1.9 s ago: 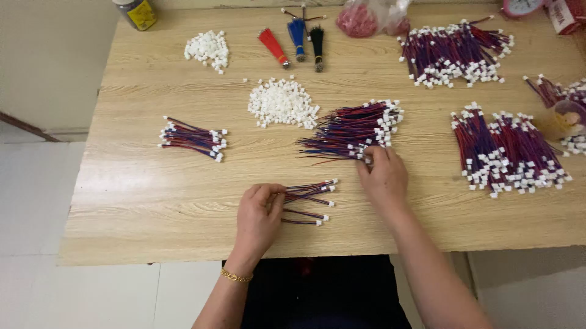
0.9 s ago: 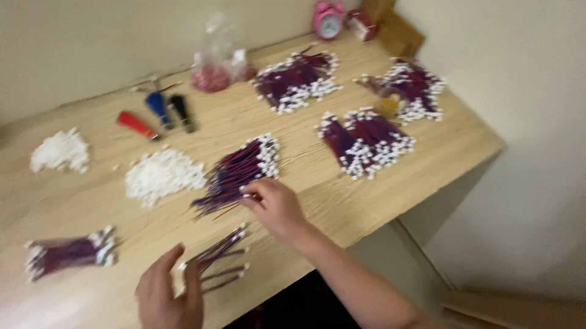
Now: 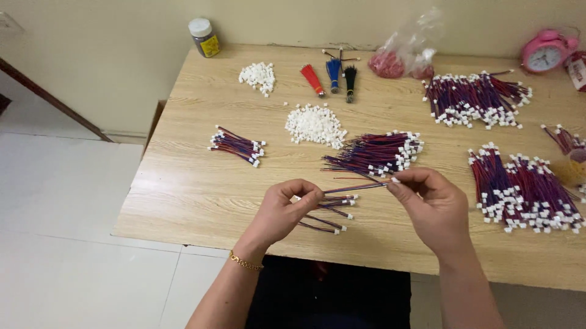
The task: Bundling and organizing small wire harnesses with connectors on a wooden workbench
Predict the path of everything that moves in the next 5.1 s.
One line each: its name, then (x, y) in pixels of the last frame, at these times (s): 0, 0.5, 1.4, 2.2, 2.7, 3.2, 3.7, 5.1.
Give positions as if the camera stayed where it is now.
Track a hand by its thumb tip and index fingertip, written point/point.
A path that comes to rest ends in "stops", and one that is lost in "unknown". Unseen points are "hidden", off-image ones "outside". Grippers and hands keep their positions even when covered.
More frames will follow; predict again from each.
red and blue wire harness: (353, 187) (350, 187) (335, 189) (345, 170) (351, 164) (351, 177) (337, 196) (339, 198)
left hand: (321, 195)/(322, 194) (345, 188)/(346, 189) (328, 190)/(327, 189) (295, 146)/(296, 140) (300, 144)/(296, 141) (314, 168)/(310, 162) (319, 194)/(323, 189) (323, 198)/(325, 191)
right hand: (391, 187)/(398, 177) (358, 182)/(356, 184) (342, 192)/(339, 192) (343, 172)/(342, 176) (351, 166)/(350, 167) (354, 182)/(353, 186) (338, 196)/(340, 201) (339, 200)/(342, 205)

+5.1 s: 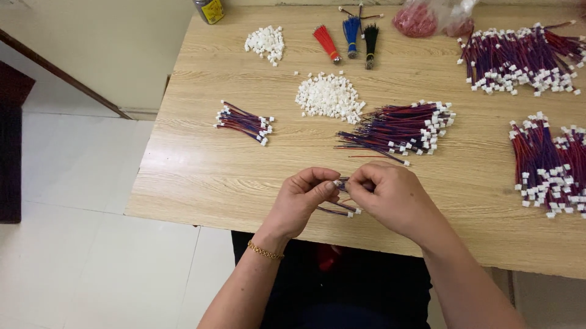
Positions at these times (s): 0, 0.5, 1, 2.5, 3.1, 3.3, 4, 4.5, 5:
red and blue wire harness: (350, 184) (349, 183) (342, 181) (345, 176) (343, 174) (344, 174) (352, 170) stops
red and blue wire harness: (374, 151) (374, 151) (374, 151) (374, 151) (374, 151) (373, 146) (369, 150) (358, 175) (363, 162)
left hand: (332, 184)/(336, 175) (333, 183)/(337, 178) (331, 180)/(334, 175) (331, 174)/(334, 170) (319, 180)/(321, 176) (318, 178)/(319, 175) (370, 162)/(364, 130) (361, 178)/(366, 177) (330, 168)/(332, 170)
right hand: (349, 188)/(353, 193) (348, 189)/(353, 194) (342, 181)/(343, 184) (344, 175)/(349, 182) (376, 163)/(376, 159) (400, 160)/(407, 152) (388, 154)/(392, 137) (371, 177)/(384, 150) (408, 153)/(425, 131)

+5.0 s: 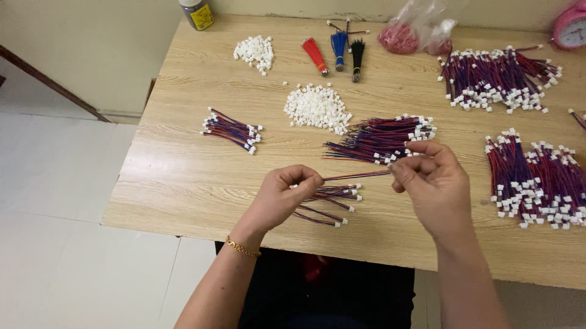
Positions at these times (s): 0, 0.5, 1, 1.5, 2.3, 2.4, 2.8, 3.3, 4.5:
red and blue wire harness: (354, 176) (337, 180) (335, 179) (339, 176) (340, 175) (337, 176) (338, 160) (340, 151) (334, 194)
left hand: (319, 180)/(321, 182) (332, 186)/(333, 186) (327, 177)/(330, 179) (330, 176)/(333, 177) (332, 176)/(331, 175) (330, 176)/(331, 176) (303, 144)/(306, 141) (296, 125)/(292, 126) (318, 185)/(325, 178)
right hand: (395, 166)/(411, 146) (341, 184)/(338, 183) (341, 181)/(340, 182) (345, 179)/(343, 184) (347, 178)/(345, 171) (341, 178)/(337, 179) (341, 165)/(340, 166) (340, 165)/(340, 165) (339, 194)/(339, 199)

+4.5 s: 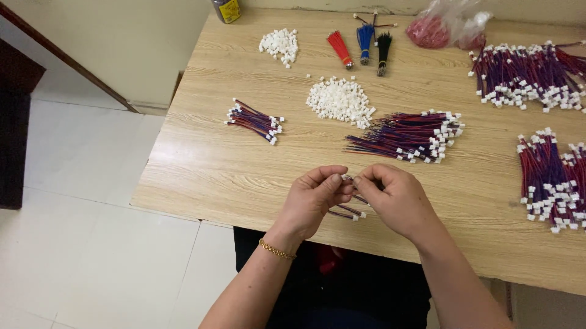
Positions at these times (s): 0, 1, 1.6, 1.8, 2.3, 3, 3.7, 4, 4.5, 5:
small white connector: (344, 177) (351, 183) (347, 178) (345, 177) (346, 177) (353, 179) (356, 179) hidden hidden hidden
left hand: (338, 176)/(345, 170) (344, 181)/(349, 175) (341, 175)/(347, 170) (339, 174)/(345, 169) (341, 174)/(347, 169) (347, 176)/(353, 172) (350, 178)/(355, 172) (348, 179)/(353, 174) (318, 178)/(323, 175) (323, 180)/(328, 174)
right hand: (359, 185)/(358, 191) (361, 185)/(363, 190) (357, 182)/(353, 180) (356, 186)/(354, 178) (360, 184)/(363, 185) (368, 179)/(371, 184) (364, 183)/(364, 186) (359, 182)/(360, 184) (400, 169)/(401, 160) (394, 165)/(398, 162)

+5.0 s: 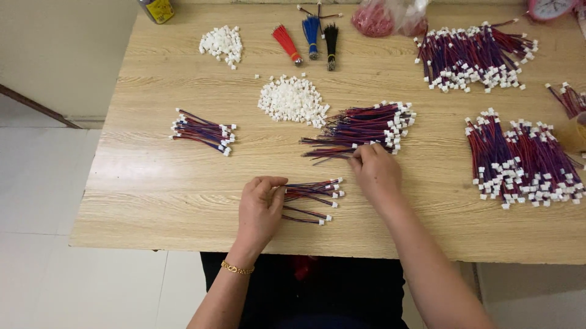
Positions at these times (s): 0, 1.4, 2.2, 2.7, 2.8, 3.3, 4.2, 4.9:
red and blue wire harness: (331, 155) (340, 178) (316, 181) (317, 180) (318, 179) (308, 173) (326, 155) (321, 180)
left hand: (281, 189)/(285, 182) (298, 186)/(301, 185) (298, 177)/(307, 177) (310, 180)/(311, 182) (308, 182)/(309, 183) (301, 173)/(303, 174) (274, 122)/(267, 121) (307, 181)/(309, 178)
right hand: (352, 162)/(357, 158) (375, 179)/(389, 155) (323, 183)/(319, 185) (323, 180)/(319, 182) (327, 181)/(320, 169) (313, 176)/(313, 175) (326, 160)/(327, 162) (319, 180)/(321, 181)

